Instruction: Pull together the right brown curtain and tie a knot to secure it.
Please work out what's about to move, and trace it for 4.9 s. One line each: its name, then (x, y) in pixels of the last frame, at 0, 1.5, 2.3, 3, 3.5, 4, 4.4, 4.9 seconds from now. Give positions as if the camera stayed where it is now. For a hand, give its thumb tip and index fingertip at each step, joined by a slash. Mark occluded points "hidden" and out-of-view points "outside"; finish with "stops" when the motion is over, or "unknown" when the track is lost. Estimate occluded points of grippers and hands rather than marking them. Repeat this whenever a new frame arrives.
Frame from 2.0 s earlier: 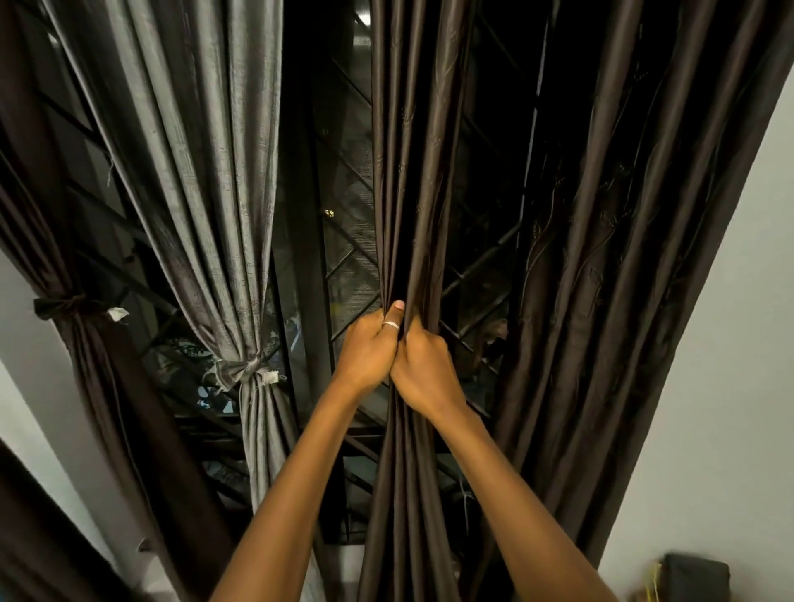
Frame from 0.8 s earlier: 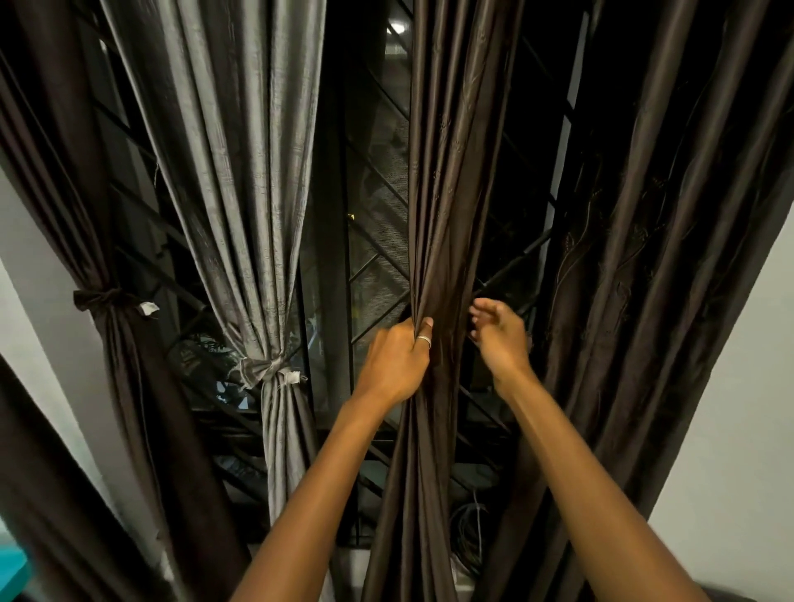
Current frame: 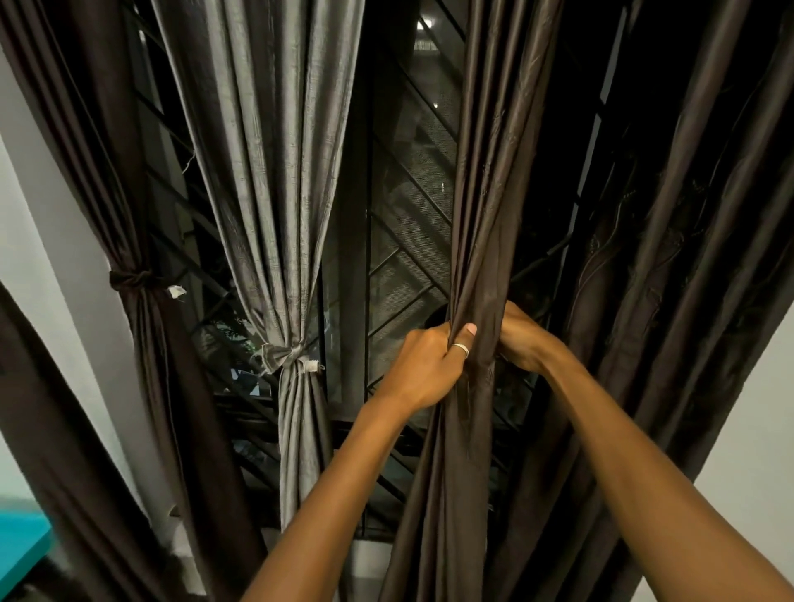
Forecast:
dark brown curtain: (478, 308) (457, 306) (462, 299) (464, 300) (468, 298) (467, 301) (466, 303) (454, 301)
left hand: (472, 324)/(470, 344) (443, 323)/(438, 310) (441, 341)/(448, 322) (451, 313)/(445, 353) (465, 306)/(453, 352) (455, 321)/(457, 344) (455, 317)/(463, 339) (444, 314)/(444, 336)
right hand: (463, 314)/(452, 316) (484, 326)/(494, 315) (470, 325)/(447, 296) (468, 315)/(444, 309) (461, 316)/(444, 343) (468, 338)/(473, 309) (439, 352)/(454, 343) (464, 353)/(460, 349)

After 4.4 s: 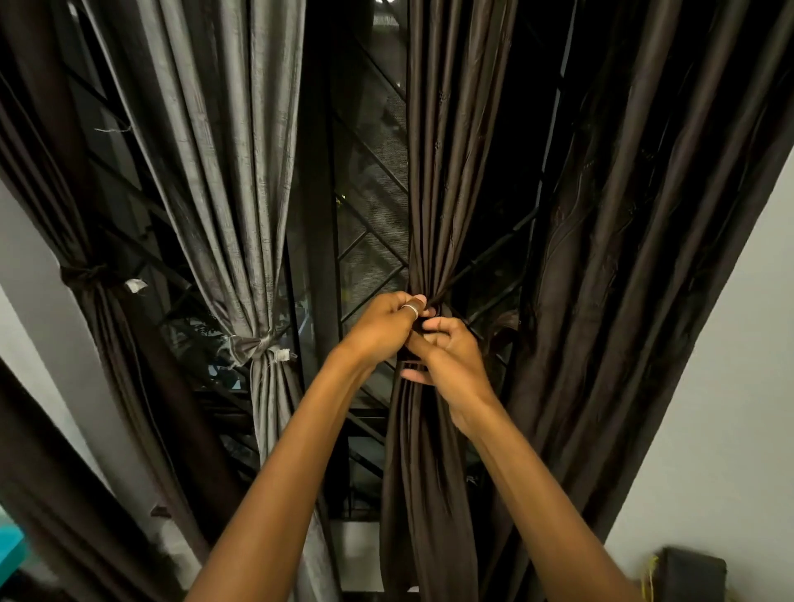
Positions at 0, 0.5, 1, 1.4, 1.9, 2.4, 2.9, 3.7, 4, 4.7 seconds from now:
dark brown curtain: (431, 281) (419, 280) (411, 274) (405, 274) (418, 271) (415, 261) (416, 264) (435, 270) stops
brown fabric tieback: (422, 323) (423, 321) (418, 323) (414, 319) (419, 295) (412, 282) (414, 295) (434, 303) (434, 312) (437, 305)
left hand: (421, 295)/(430, 316) (409, 293)/(410, 314) (400, 306)/(415, 288) (407, 296)/(401, 279) (411, 292)/(412, 297) (407, 285)/(411, 302) (406, 299)/(406, 310) (428, 304)/(424, 305) (426, 299)/(422, 307) (428, 290)/(426, 301)
right hand: (406, 331)/(421, 321) (431, 330)/(428, 327) (421, 333)/(419, 325) (422, 333)/(420, 321) (427, 297)/(429, 296) (420, 275)/(420, 275) (420, 287)/(430, 285) (440, 309)/(428, 289) (424, 333)/(436, 307) (434, 312)/(445, 302)

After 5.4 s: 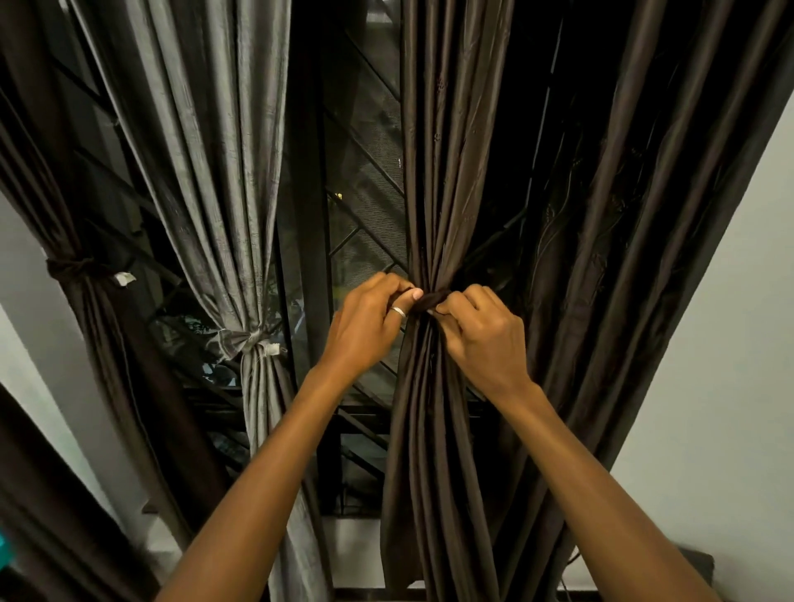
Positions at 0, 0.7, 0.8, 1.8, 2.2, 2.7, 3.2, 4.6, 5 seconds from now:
dark brown curtain: (432, 271) (413, 269) (407, 268) (408, 266) (427, 259) stops
dark brown curtain: (605, 292) (605, 292) (605, 292) (605, 292) (605, 292) (605, 292) (605, 292) (590, 308) (601, 310)
brown fabric tieback: (428, 302) (408, 293) (403, 292) (405, 287) (426, 277) stops
left hand: (414, 290)/(413, 295) (380, 284)/(374, 282) (375, 284)/(368, 281) (379, 282)/(379, 278) (379, 308)/(374, 292) (419, 342)/(417, 330) (518, 346)/(501, 335) (500, 329)/(491, 323) (530, 331)/(534, 356)
right hand: (444, 302)/(453, 312) (448, 296)/(464, 305) (447, 297)/(464, 305) (428, 309)/(429, 291) (435, 319)/(457, 284) (465, 352)/(476, 338) (542, 362)/(539, 357) (581, 333)/(595, 356) (539, 337)/(534, 356)

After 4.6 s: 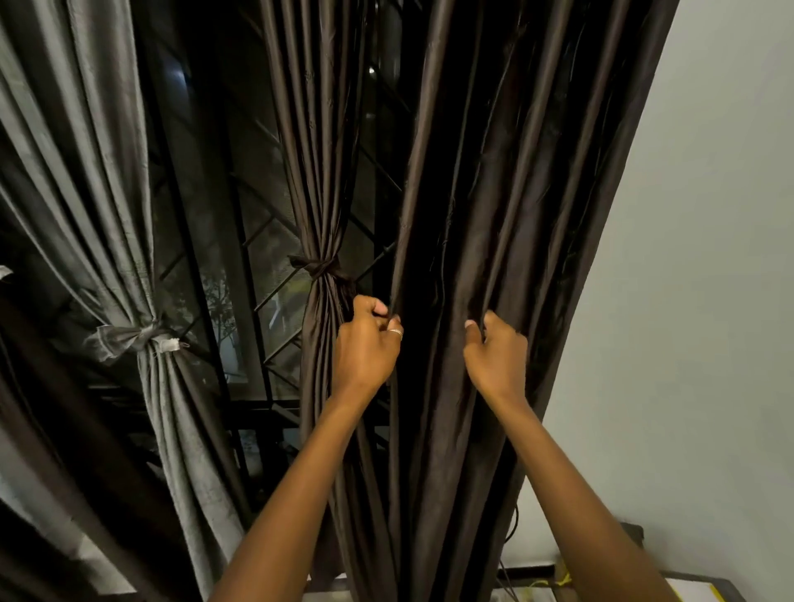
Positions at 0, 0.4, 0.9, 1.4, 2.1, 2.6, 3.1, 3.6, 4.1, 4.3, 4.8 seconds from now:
dark brown curtain: (484, 295) (493, 297) (502, 296) (487, 296) (485, 296) (483, 296) (490, 298) (492, 298) (483, 297) (468, 295) (465, 294)
left hand: (396, 318)/(387, 312) (424, 320)/(425, 345) (458, 296)/(447, 328) (425, 295)/(421, 329) (437, 299)/(432, 334) (438, 300)/(438, 337) (436, 303)/(436, 319) (434, 306)/(429, 319) (438, 311)/(437, 326) (439, 312)/(441, 330) (461, 308)/(460, 331)
right hand: (476, 321)/(483, 343) (434, 325)/(429, 345) (429, 348)/(424, 346) (505, 304)/(531, 280) (455, 318)/(451, 338) (421, 334)/(430, 310) (424, 349)/(421, 316) (516, 321)/(553, 290) (504, 324)/(501, 322) (475, 324)/(471, 336) (446, 339)/(441, 331)

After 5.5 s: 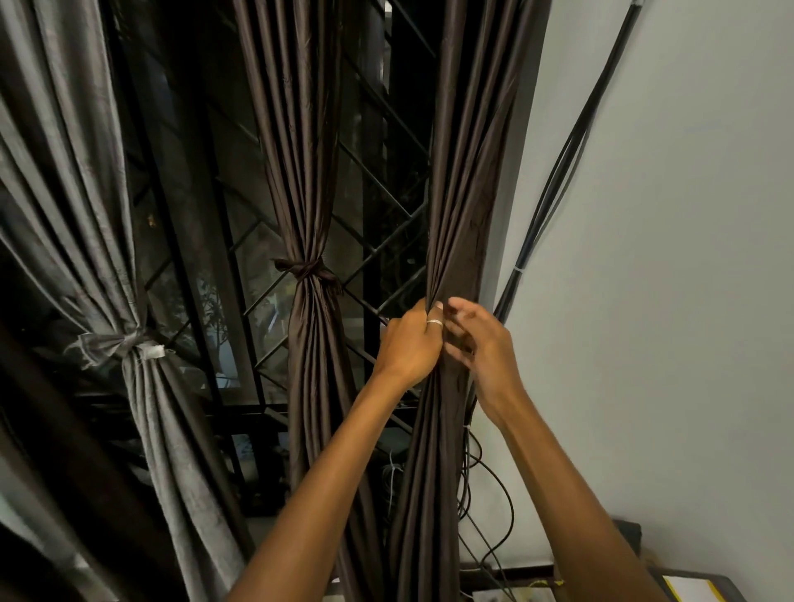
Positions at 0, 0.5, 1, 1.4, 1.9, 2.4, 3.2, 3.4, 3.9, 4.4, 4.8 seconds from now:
brown fabric tieback: hidden (416, 318) (421, 323) (420, 327) hidden hidden hidden hidden hidden (450, 338) (440, 332)
left hand: (437, 301)/(447, 311) (463, 351)/(442, 308) (417, 324)/(406, 313) (415, 332)/(426, 326) (461, 327)/(437, 303) (463, 318)/(438, 315) (425, 314)/(431, 314) (417, 313)/(425, 314) (447, 308)/(435, 312) (438, 328)/(425, 338) (436, 331)/(424, 331)
right hand: (455, 314)/(445, 302) (463, 295)/(452, 300) (465, 296)/(461, 301) (456, 300)/(452, 305) (467, 279)/(419, 297) (471, 324)/(422, 325) (459, 320)/(445, 310) (447, 333)/(435, 327) (505, 312)/(500, 324) (423, 328)/(436, 327) (429, 314)/(416, 326)

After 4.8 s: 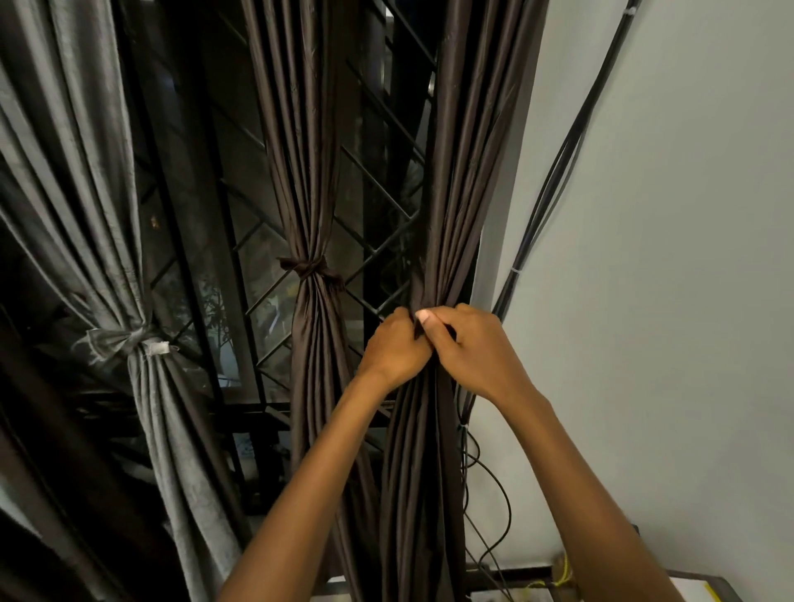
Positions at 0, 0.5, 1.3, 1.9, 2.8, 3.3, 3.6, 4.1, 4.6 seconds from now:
dark brown curtain: (440, 292) (437, 292) (446, 294) (446, 299) (445, 295) (452, 293) (451, 289) (449, 282) (453, 282)
brown fabric tieback: (437, 330) (424, 332) (435, 347) (429, 348) (443, 340) (442, 332) (442, 329) (443, 328) (452, 332)
left hand: (433, 329)/(421, 330) (410, 335)/(394, 345) (442, 313)/(410, 359) (434, 330)/(433, 349) (446, 323)/(450, 328) (431, 331)/(444, 339) (438, 341)/(449, 334) (434, 331)/(423, 336) (443, 339)/(433, 354)
right hand: (425, 313)/(413, 324) (446, 300)/(429, 313) (448, 312)/(432, 323) (445, 329)/(448, 341) (447, 363)/(440, 356) (449, 336)/(446, 329) (447, 315)/(448, 317) (438, 305)/(449, 308) (450, 304)/(457, 305)

